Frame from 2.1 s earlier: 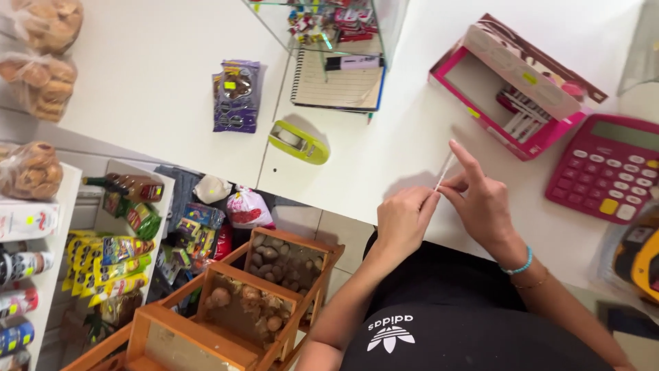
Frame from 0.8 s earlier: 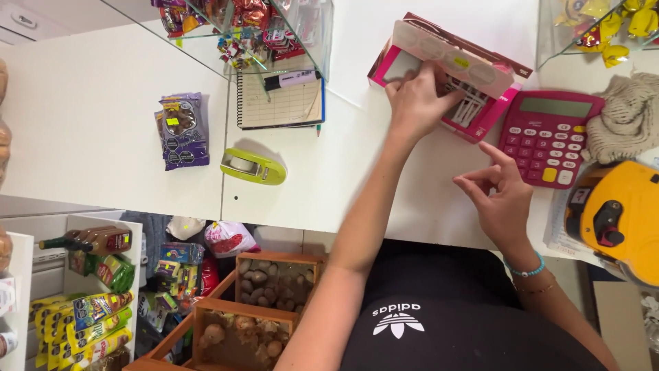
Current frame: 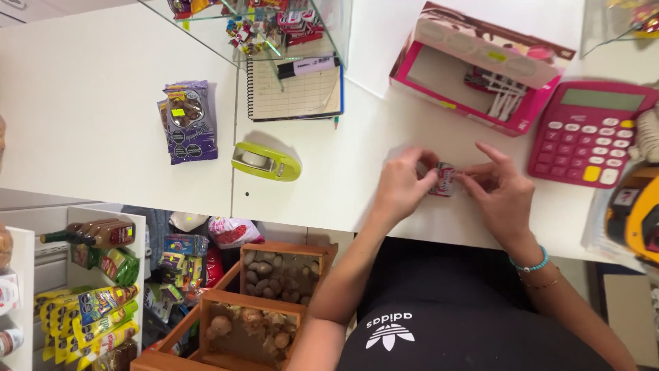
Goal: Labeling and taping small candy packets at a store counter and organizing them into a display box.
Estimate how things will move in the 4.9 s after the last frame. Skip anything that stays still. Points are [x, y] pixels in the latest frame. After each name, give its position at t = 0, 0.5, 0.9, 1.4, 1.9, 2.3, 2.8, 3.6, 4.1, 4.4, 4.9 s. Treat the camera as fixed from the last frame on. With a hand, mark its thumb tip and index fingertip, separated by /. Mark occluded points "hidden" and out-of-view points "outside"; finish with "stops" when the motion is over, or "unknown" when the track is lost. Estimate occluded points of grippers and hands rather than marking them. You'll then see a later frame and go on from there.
left hand: [436, 172]/[436, 162] [301, 202]/[301, 198] [257, 191]/[260, 185] [263, 191]/[259, 176] [272, 195]/[260, 173] [274, 189]/[272, 171] [269, 190]/[272, 170] [379, 223]/[377, 202] [380, 182]/[385, 180] [371, 186]/[377, 181] [436, 218]/[393, 179]
right hand: [459, 175]/[479, 141] [333, 178]/[333, 177] [272, 159]/[280, 159] [268, 166]/[275, 169] [283, 170]/[287, 174] [291, 168]/[292, 174] [298, 178]/[298, 182] [424, 239]/[435, 197] [470, 187]/[468, 187] [463, 178]/[456, 169] [507, 266]/[490, 255]

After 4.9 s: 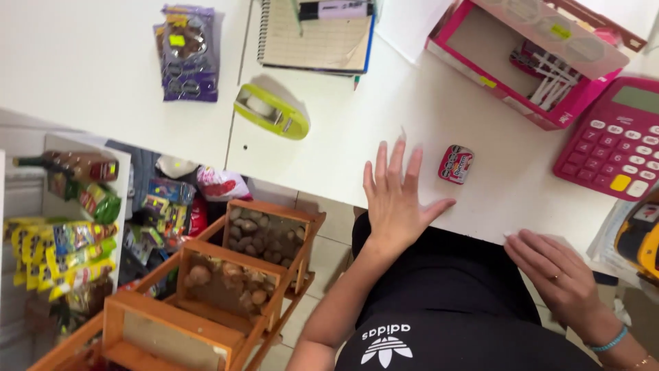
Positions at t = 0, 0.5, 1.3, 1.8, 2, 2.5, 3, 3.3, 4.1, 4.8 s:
small pink candy packet: [456, 164] [456, 164] [449, 166] [455, 163] [455, 163] [454, 162] [456, 164] [457, 165] [452, 170] [311, 3]
left hand: [454, 200]/[418, 150] [447, 204]/[387, 161] [461, 181]/[435, 127] [453, 218]/[426, 151] [447, 199]/[426, 144] [455, 183]/[458, 131] [456, 178]/[452, 160] [461, 176]/[450, 164] [457, 186]/[447, 156] [247, 149]/[244, 124]
right hand: [522, 260]/[507, 247] [495, 153]/[486, 155] [458, 154]/[457, 149] [479, 167]/[470, 168] [471, 163]/[470, 167] [470, 160]/[470, 166] [464, 159]/[466, 162] [462, 163]/[468, 167] [454, 172]/[470, 155] [319, 25]/[313, 17]

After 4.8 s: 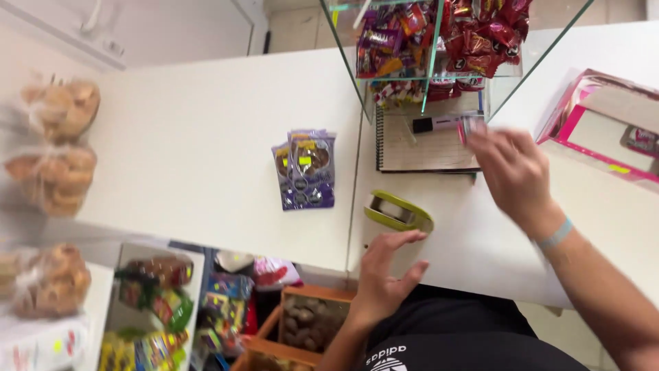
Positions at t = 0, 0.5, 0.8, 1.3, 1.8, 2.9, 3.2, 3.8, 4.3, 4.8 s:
pink cardboard candy box: [608, 126] [608, 126] [608, 126] [608, 126] [608, 126] [608, 126] [608, 126] [602, 116] [607, 123] [627, 127]
small pink candy packet: [468, 130] [464, 70] hidden hidden hidden hidden hidden hidden hidden hidden
left hand: [426, 261]/[419, 236] [370, 235]/[372, 229] [424, 173]/[435, 146] [439, 92]/[450, 75] [446, 102]/[458, 73] [553, 276]/[576, 264] [580, 203]/[594, 198] outside/[657, 162] [656, 162]/[650, 161] [648, 154]/[634, 156]
right hand: [478, 146]/[471, 140] [462, 96]/[454, 77] [461, 80]/[460, 76] [458, 91]/[459, 81] [464, 118]/[464, 81] [646, 145]/[635, 147] [589, 228]/[582, 222] outside [647, 158]/[658, 161] outside

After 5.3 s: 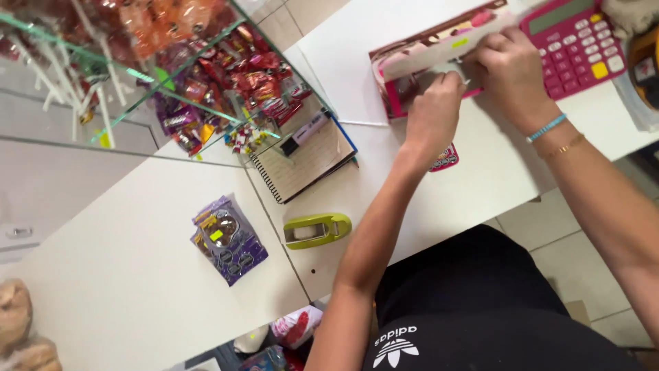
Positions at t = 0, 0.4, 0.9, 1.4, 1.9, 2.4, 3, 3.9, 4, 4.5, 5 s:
pink cardboard candy box: [441, 60] [449, 76] stops
small pink candy packet: [444, 158] [444, 158] [442, 171] [443, 168] [445, 166] [445, 166] [445, 166] [445, 166] [445, 166] [446, 173] [447, 175]
thin white stick: [455, 70] [439, 156] [440, 170] hidden hidden hidden hidden hidden hidden hidden hidden
left hand: [463, 85]/[454, 91] [442, 164]/[433, 165] [456, 174]/[421, 150] [374, 249]/[353, 252] [340, 256]/[334, 250] [354, 255]/[345, 235] [408, 243]/[402, 220] [426, 197]/[458, 187] [430, 198]/[457, 186] [446, 187]/[431, 158] [444, 184]/[442, 178]
right hand: [475, 57]/[470, 61] [458, 151]/[445, 140] [448, 162]/[445, 161] [377, 207]/[370, 210] [327, 235]/[336, 238] [347, 228]/[349, 234] [435, 248]/[407, 238] [464, 199]/[461, 187] [464, 192]/[462, 188] [463, 161]/[469, 161] [461, 160]/[465, 165]

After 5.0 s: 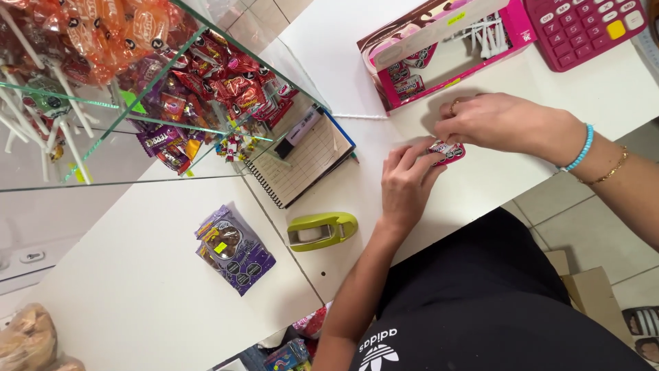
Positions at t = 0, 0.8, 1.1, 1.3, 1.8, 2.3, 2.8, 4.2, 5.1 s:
small pink candy packet: [446, 153] [444, 151] [439, 152] [441, 149] [357, 160] [283, 85] [283, 88] hidden hidden
small pink candy packet: hidden hidden hidden hidden hidden hidden hidden [420, 47] [401, 167]
left hand: [443, 163]/[440, 156] [443, 165]/[440, 158] [441, 162]/[436, 159] [437, 166]/[434, 155] [356, 246]/[321, 219] [313, 272]/[310, 267] [324, 257]/[323, 254] [325, 236]/[307, 227] [338, 243]/[308, 206]
right hand: [459, 134]/[464, 140] [443, 140]/[427, 119] [447, 154]/[439, 142] [462, 144]/[456, 134] [364, 175]/[359, 164] [288, 93]/[280, 90] [297, 105]/[276, 100] [408, 56]/[440, 32] [328, 224]/[331, 223]

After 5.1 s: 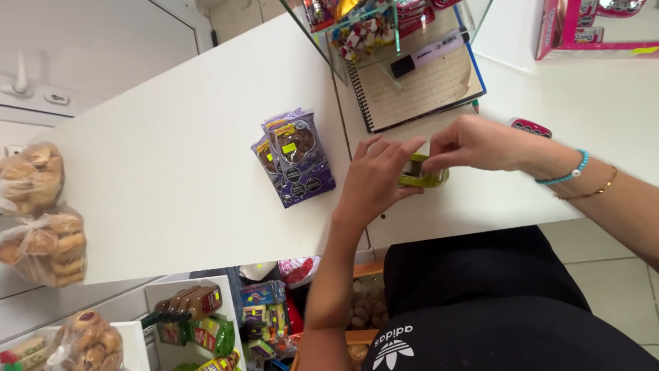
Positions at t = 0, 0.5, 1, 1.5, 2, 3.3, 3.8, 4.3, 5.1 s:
pink cardboard candy box: [602, 27] [602, 27] [602, 27] [632, 6] outside [648, 4] [651, 8] outside outside
green tape dispenser: [416, 171] [414, 168] [429, 168] [413, 174] stops
small pink candy packet: [530, 129] [530, 129] [530, 129] [530, 129] [530, 129] [530, 129] [530, 129] [530, 129] [528, 151]
left hand: [421, 192]/[421, 136] [420, 191]/[447, 170] [458, 204]/[478, 169] outside outside outside outside/[644, 48] [627, 33]/[614, 40] [573, 159]/[554, 101]
right hand: [431, 164]/[428, 166] [452, 171]/[444, 175] [524, 182]/[509, 180] outside outside outside outside outside [578, 153]/[615, 82]

